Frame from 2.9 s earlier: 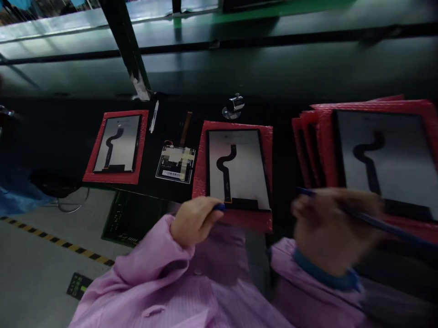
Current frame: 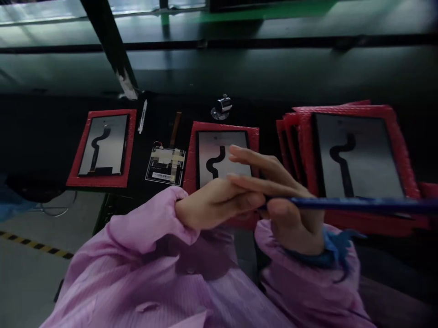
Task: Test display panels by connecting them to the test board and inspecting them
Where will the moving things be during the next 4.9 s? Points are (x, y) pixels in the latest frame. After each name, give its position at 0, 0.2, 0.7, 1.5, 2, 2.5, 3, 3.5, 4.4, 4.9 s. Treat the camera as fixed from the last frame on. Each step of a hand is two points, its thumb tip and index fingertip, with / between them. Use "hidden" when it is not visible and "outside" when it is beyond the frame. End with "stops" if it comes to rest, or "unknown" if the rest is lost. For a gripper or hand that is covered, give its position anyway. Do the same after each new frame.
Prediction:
blue pen: (356, 204) (324, 111) hidden hidden (306, 137) stops
orange ribbon cable: (175, 129) (175, 129) (192, 129) (204, 128) (235, 123) (250, 125) (245, 130) (247, 137) (245, 147) (243, 151)
left hand: (360, 185)/(376, 201) (327, 146)/(331, 148) (281, 141)/(286, 123) (284, 129)/(276, 105) (292, 122)/(292, 125) (300, 126)/(300, 128) (299, 126)/(296, 136) (301, 135)/(301, 141) (301, 144)/(297, 149) (302, 149)/(297, 155)
right hand: (364, 186)/(323, 173) (353, 123)/(337, 134) (348, 125)/(357, 102) (333, 135)/(332, 123) (316, 152)/(320, 146) (312, 170)/(315, 146) (312, 168)/(308, 148) (313, 155)/(303, 147) (312, 148)/(316, 164) (303, 156)/(313, 162)

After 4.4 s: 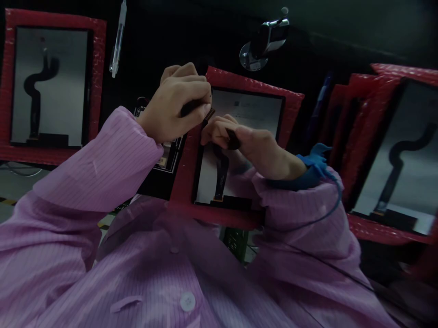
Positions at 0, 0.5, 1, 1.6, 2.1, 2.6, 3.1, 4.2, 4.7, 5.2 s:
display panel with black flex cable: (236, 153) (236, 153) (236, 153) (236, 153) (236, 153) (236, 153) (236, 153) (173, 107) (149, 84) hidden
left hand: (307, 114)/(299, 122) (306, 122)/(298, 131) (305, 125)/(295, 135) (308, 126)/(298, 136) (316, 131)/(301, 134) (314, 133)/(302, 135) (271, 138)/(276, 123) (295, 192)/(303, 174) (303, 190)/(295, 169) (267, 97)/(294, 72)
right hand: (329, 127)/(324, 150) (309, 136)/(320, 146) (307, 140)/(317, 146) (306, 139)/(318, 146) (306, 140)/(320, 146) (307, 138)/(317, 145) (368, 78)/(326, 114) (358, 192)/(356, 176) (399, 208)/(393, 182) (321, 211)/(304, 156)

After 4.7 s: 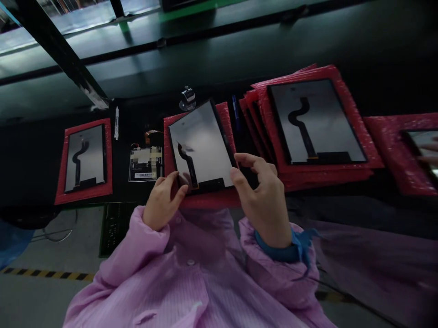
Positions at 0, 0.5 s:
display panel with black flex cable: (203, 149) (143, 157)
left hand: (287, 185)/(283, 176) (242, 140)/(251, 129)
right hand: (332, 170)/(333, 160) (277, 176)/(273, 161)

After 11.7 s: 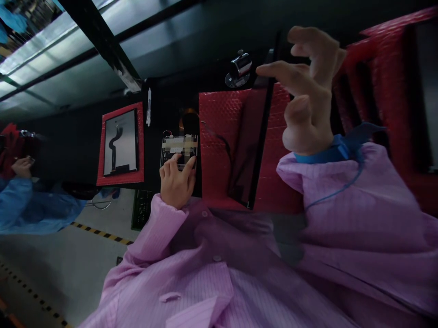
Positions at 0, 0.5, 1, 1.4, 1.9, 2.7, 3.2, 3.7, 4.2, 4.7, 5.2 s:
display panel with black flex cable: (255, 137) (251, 140) (265, 110) (231, 136) (229, 146) (229, 146) (229, 146) (229, 146) (251, 131) (245, 136) (144, 152)
red bubble-wrap sleeve: (243, 151) (243, 151) (243, 151) (243, 151) (243, 151) (243, 151) (243, 151) (243, 151) (257, 131) (240, 134) (146, 157)
orange ribbon cable: (188, 115) (188, 115) (188, 115) (188, 115) (188, 115) (233, 139) (235, 131) (180, 127) stops
left hand: (293, 171)/(295, 158) (307, 193)/(304, 164) (306, 186)/(307, 164) (305, 184)/(305, 158) (295, 152)/(299, 142) (311, 131)/(305, 141) (309, 129)/(303, 137) unknown
right hand: (395, 113)/(349, 78) (401, 99)/(367, 83) outside (374, 130)/(387, 119) (296, 123)/(316, 132) (312, 139)/(315, 141) (309, 135)/(313, 138) (350, 89)/(351, 86) (365, 85)/(361, 87) (410, 45)/(408, 54) (333, 92)/(349, 54)

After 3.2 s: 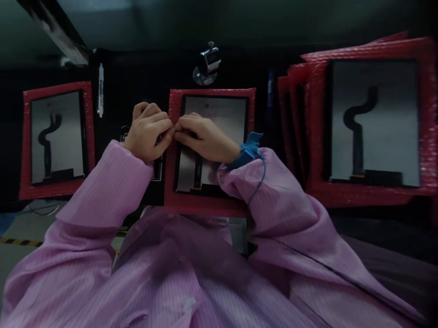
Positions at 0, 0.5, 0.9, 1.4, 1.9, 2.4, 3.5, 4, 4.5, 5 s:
display panel with black flex cable: (212, 146) (212, 146) (199, 133) (187, 146) outside outside hidden hidden hidden hidden
red bubble-wrap sleeve: (211, 151) (211, 151) (199, 141) (182, 151) outside outside hidden hidden hidden hidden
display panel with black flex cable: (373, 123) (373, 123) (373, 123) (373, 123) (373, 123) (373, 123) (373, 123) (308, 81) (279, 143) (167, 150)
red bubble-wrap sleeve: (371, 126) (371, 126) (371, 126) (371, 126) (371, 126) (371, 126) (371, 126) (310, 86) (282, 139) (164, 145)
orange ribbon cable: (168, 132) outside stops
right hand: (276, 139)/(281, 142) (316, 93)/(317, 90) (329, 92)/(326, 93) (371, 60)/(368, 69) (300, 93)/(316, 54) (299, 86)/(297, 58) (328, 146)/(351, 113) (409, 176)/(401, 174) (363, 215)/(360, 217) (338, 204)/(343, 197)

